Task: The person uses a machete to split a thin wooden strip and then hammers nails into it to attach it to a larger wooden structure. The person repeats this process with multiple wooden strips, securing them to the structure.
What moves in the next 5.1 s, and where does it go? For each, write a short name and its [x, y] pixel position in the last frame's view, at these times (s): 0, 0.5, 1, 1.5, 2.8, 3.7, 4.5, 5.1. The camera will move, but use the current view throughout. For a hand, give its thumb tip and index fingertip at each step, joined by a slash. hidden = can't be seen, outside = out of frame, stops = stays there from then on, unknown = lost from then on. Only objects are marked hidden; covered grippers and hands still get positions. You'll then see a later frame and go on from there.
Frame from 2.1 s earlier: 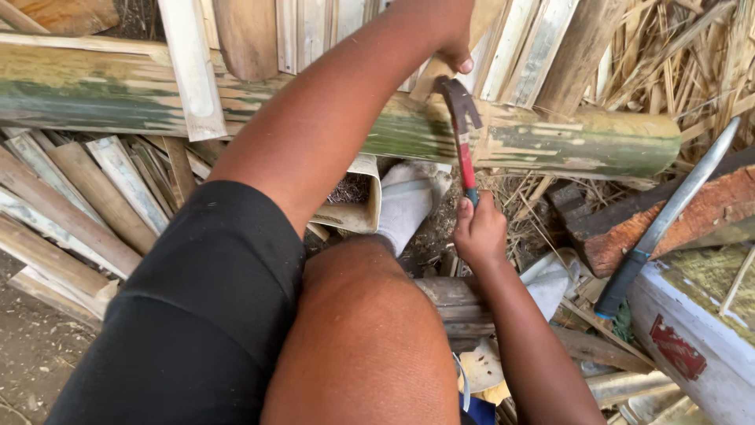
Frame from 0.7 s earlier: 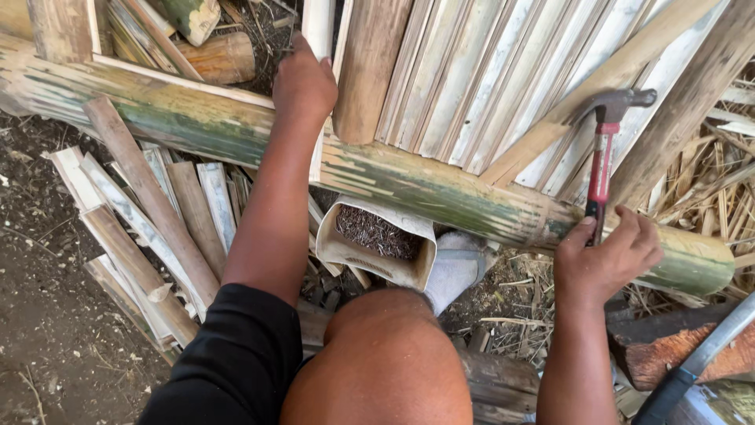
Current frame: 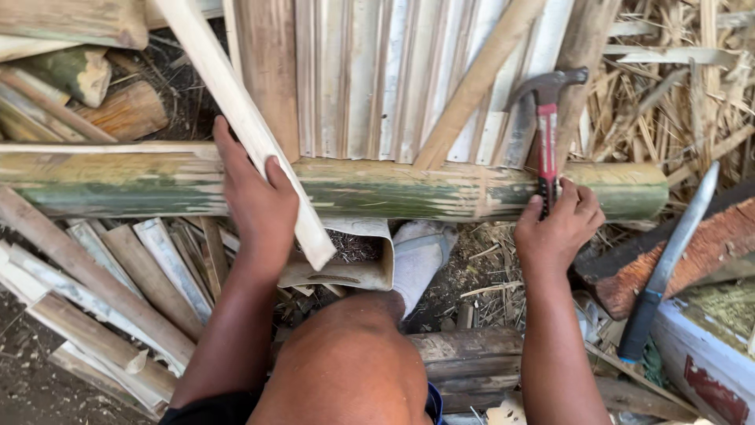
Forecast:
machete with black and blue handle: [672, 254] [672, 254] [683, 240] [667, 307] outside [736, 362] [670, 299] [636, 293]
thin bamboo strip, tan with a white inner face: [236, 106] [470, 70] [440, 101] [682, 275] [615, 195] [610, 196] [614, 194] [635, 166]
left hand: [272, 165]/[213, 124] [459, 141]/[452, 89] [438, 98]/[436, 86] [635, 272]/[629, 255] [617, 271]/[612, 253] [616, 278]/[607, 255] [618, 276]/[610, 250] [607, 181]/[584, 148]
right hand: [539, 202]/[565, 184] [533, 217]/[552, 197] [623, 300]/[654, 295] [617, 336]/[629, 336] [681, 414]/[682, 404] [643, 378]/[642, 371] [600, 336]/[603, 337] [569, 328]/[572, 333]

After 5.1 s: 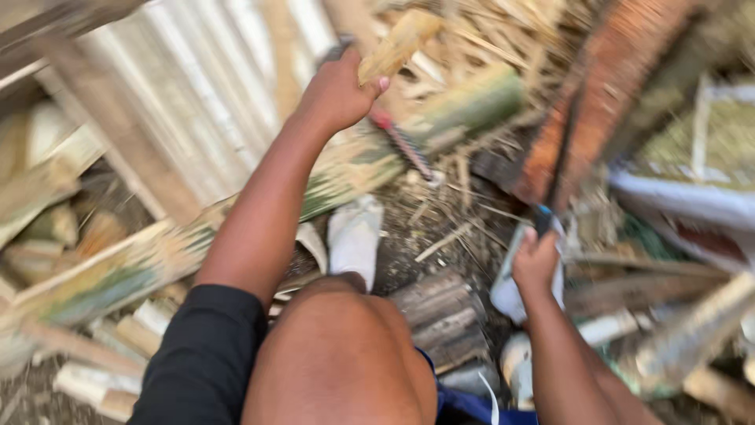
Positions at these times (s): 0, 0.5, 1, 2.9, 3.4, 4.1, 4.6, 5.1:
machete with black and blue handle: [562, 159] [553, 135] [540, 125] [339, 143] [328, 140] [565, 143] [582, 193] [570, 191]
thin bamboo strip, tan with a white inner face: [383, 57] [220, 38] [240, 55] hidden hidden [263, 120] [366, 96] [365, 131]
left hand: [387, 82]/[360, 69] [245, 72]/[204, 40] [266, 63]/[239, 38] unknown
right hand: [528, 230]/[539, 234] [507, 217]/[517, 223] [504, 204]/[506, 214] [381, 133]/[383, 115] [374, 123]/[387, 106] [550, 238]/[552, 243] [549, 267]/[541, 269] [542, 264]/[539, 267]

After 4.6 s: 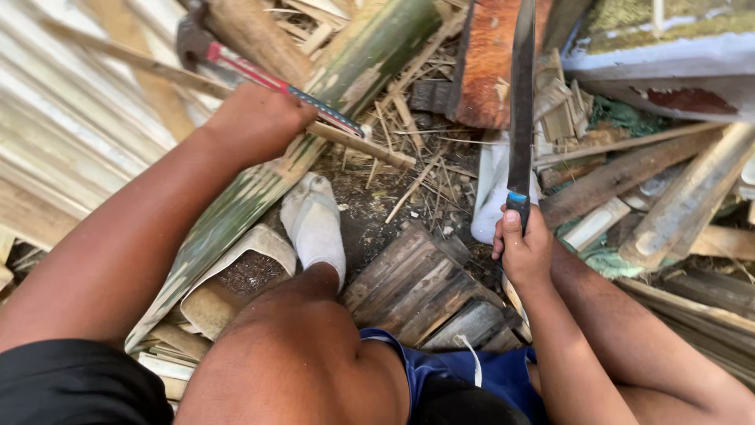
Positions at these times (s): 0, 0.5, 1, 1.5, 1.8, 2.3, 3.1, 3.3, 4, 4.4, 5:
machete with black and blue handle: [521, 112] [508, 112] [538, 101] [507, 98] [501, 89] [486, 79] [490, 124] [466, 66] [463, 61] [643, 23] [498, 34]
thin bamboo strip, tan with a white inner face: [224, 92] [240, 137] [325, 70] [333, 59] [425, 66] [420, 53] [397, 58] [379, 45] [386, 45] [383, 39] [373, 33]
left hand: [287, 123]/[304, 115] [294, 150]/[295, 148] [396, 89]/[395, 80] [413, 86]/[395, 62] [417, 69]/[409, 58] [408, 60]/[406, 47] [405, 62]/[411, 56] [408, 72]/[408, 57] [397, 51]/[405, 41] [395, 48]/[399, 38] [395, 50]/[399, 37]
right hand: [509, 210]/[503, 212] [503, 206]/[503, 208] [511, 193]/[515, 183] [503, 183]/[510, 177] [500, 174]/[513, 161] [492, 159]/[507, 155] [506, 161]/[525, 158] [483, 157]/[502, 154] [476, 147]/[496, 140] [533, 158]/[536, 137] [481, 150]/[498, 140]

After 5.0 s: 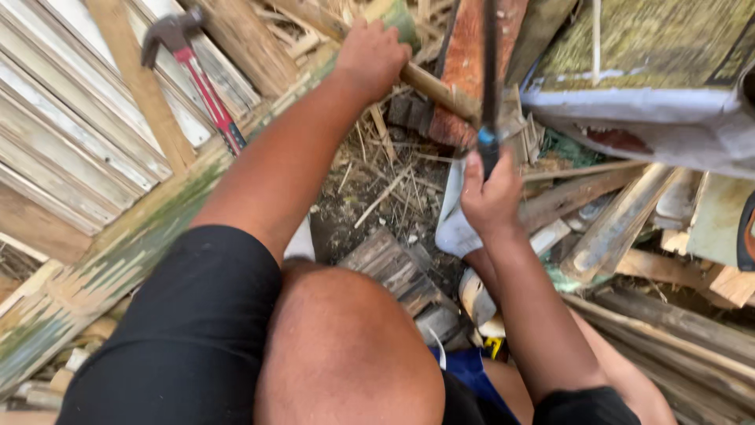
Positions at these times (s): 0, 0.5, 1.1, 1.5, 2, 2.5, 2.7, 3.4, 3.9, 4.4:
machete with black and blue handle: [490, 65] [455, 71] [462, 72] [460, 80] [460, 77] [463, 76] [460, 70] [422, 76] stops
thin bamboo strip, tan with a white inner face: [377, 53] [371, 51] [373, 52] [375, 54] [368, 47] [354, 39] [334, 45] [49, 107] [96, 128] [65, 152]
left hand: [396, 70]/[401, 59] [391, 74]/[397, 57] [394, 75]/[402, 57] [395, 73]/[401, 57] [398, 75]/[401, 53] [396, 82]/[404, 49] [378, 87]/[394, 59] [33, 141]/[23, 85] [90, 82]/[63, 59] [28, 97]/[26, 86]
right hand: [473, 162]/[486, 154] [452, 155]/[467, 160] [455, 147]/[471, 151] [454, 145]/[470, 149] [458, 145]/[471, 148] [455, 156]/[464, 158] [467, 153]/[485, 146] [284, 166]/[284, 139] [218, 174]/[224, 133] [224, 176]/[223, 131]

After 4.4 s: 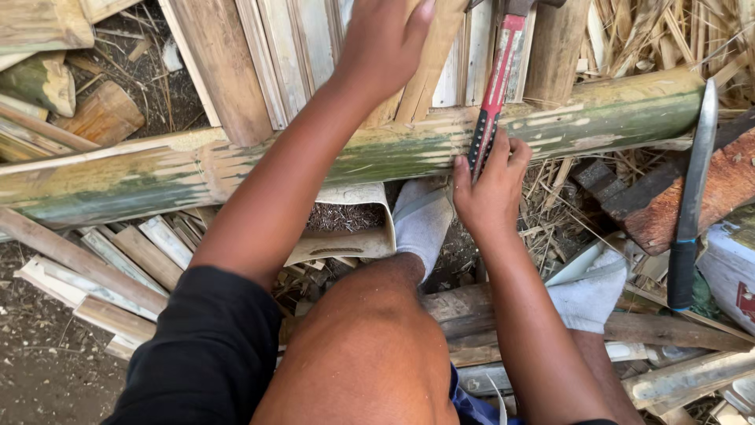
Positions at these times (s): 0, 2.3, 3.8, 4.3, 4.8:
claw hammer with red handle: [498, 80] outside outside outside outside
thin bamboo strip, tan with a white inner face: [395, 65] hidden hidden hidden [397, 22]
right hand: [463, 161]/[503, 128] [506, 3]/[518, 2] outside outside [500, 18]/[511, 49]

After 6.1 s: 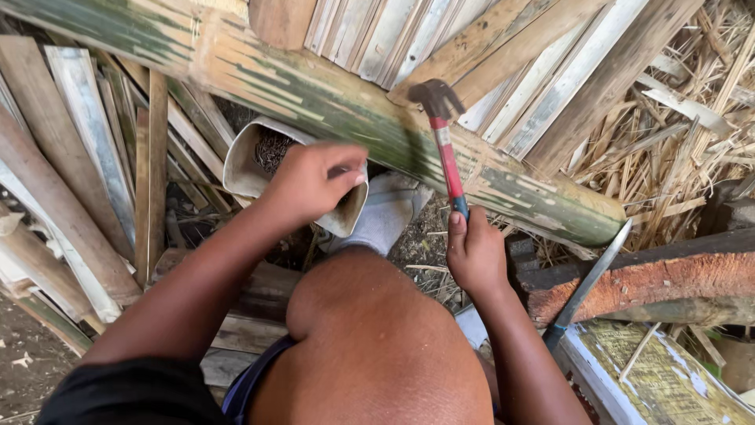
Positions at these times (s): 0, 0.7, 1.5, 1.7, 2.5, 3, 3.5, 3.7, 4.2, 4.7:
claw hammer with red handle: [448, 163] [452, 159] [453, 162] [455, 162] [502, 185] [556, 178] [617, 121] [672, 82] [696, 52] [613, 142]
left hand: [357, 175]/[359, 158] [384, 104]/[381, 99] [383, 108]/[380, 106] [382, 109]/[380, 106] [443, 69]/[450, 28] [513, 58]/[517, 5] [527, 42]/[540, 9] [529, 46]/[546, 12] [522, 42]/[539, 9] [457, 68]/[514, 46]
right hand: [454, 214]/[461, 223] [457, 217]/[465, 227] [455, 221]/[461, 232] [451, 219]/[459, 232] [492, 235]/[480, 253] [536, 227]/[510, 238] [588, 176]/[564, 190] [632, 138]/[607, 151] [658, 89]/[633, 107] [588, 196]/[566, 212]

